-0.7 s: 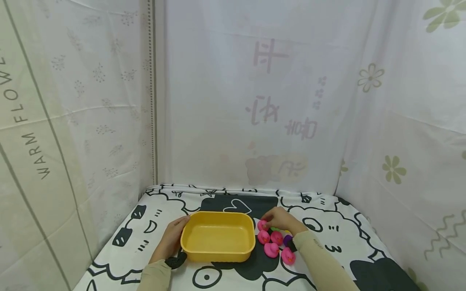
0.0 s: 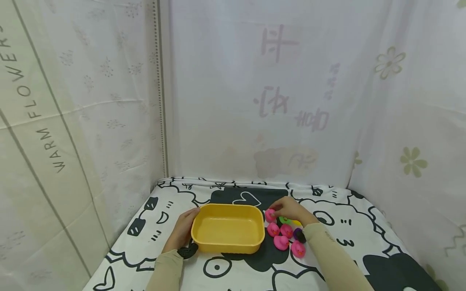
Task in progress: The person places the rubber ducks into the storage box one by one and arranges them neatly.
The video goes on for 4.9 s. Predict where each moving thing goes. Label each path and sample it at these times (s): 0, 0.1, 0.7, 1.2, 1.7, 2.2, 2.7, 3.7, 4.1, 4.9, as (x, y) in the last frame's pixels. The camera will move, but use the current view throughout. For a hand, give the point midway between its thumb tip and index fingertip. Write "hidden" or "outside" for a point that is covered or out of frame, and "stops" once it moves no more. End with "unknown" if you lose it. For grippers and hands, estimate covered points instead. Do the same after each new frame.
pink rubber duck: (270, 215) (270, 214) (263, 203) (252, 200) (245, 200) (238, 200) (229, 204) (216, 215) (215, 221) (214, 220)
right hand: (264, 214) (264, 213) (259, 201) (247, 199) (241, 199) (233, 199) (224, 202) (210, 212) (209, 218) (207, 219)

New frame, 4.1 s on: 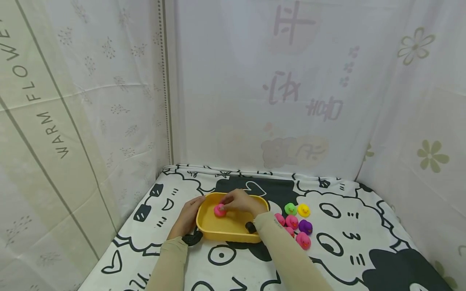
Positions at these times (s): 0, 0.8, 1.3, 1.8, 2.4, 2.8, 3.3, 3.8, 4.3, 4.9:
right hand: (214, 208) (212, 209) (212, 208) (213, 204) (219, 202) (225, 199) (231, 198) (252, 193) (286, 192) (302, 199)

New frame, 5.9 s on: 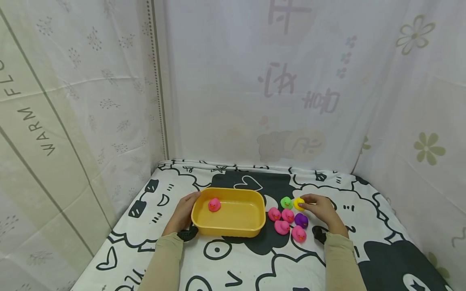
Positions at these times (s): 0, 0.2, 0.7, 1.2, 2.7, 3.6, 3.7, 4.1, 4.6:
yellow rubber duck: (299, 205) (299, 204) (299, 204) (299, 204) (295, 195) (272, 188) (269, 187) (255, 187) (240, 188)
right hand: (295, 202) (295, 202) (295, 202) (296, 202) (293, 193) (268, 186) (266, 186) (251, 186) (236, 186)

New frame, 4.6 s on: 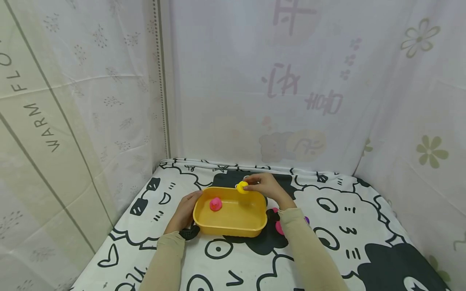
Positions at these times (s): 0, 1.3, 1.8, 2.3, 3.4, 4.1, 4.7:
yellow rubber duck: (242, 188) (230, 196) (227, 206) stops
right hand: (238, 186) (224, 194) (221, 203) (220, 205) (218, 205) (218, 201) (220, 198)

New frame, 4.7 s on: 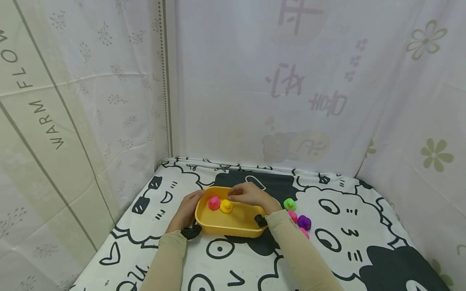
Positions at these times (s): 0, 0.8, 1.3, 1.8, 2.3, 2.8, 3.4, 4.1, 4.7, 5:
right hand: (222, 198) (234, 194) (251, 190) (281, 191) (288, 195) (288, 199) (286, 202) stops

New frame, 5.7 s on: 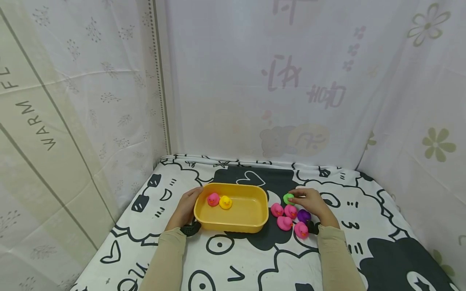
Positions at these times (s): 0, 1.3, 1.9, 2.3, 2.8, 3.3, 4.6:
green rubber duck: (289, 199) (288, 195) (283, 190) (277, 187) (271, 185) (263, 182) (238, 196)
right hand: (284, 198) (283, 194) (278, 188) (272, 186) (266, 184) (258, 181) (230, 195)

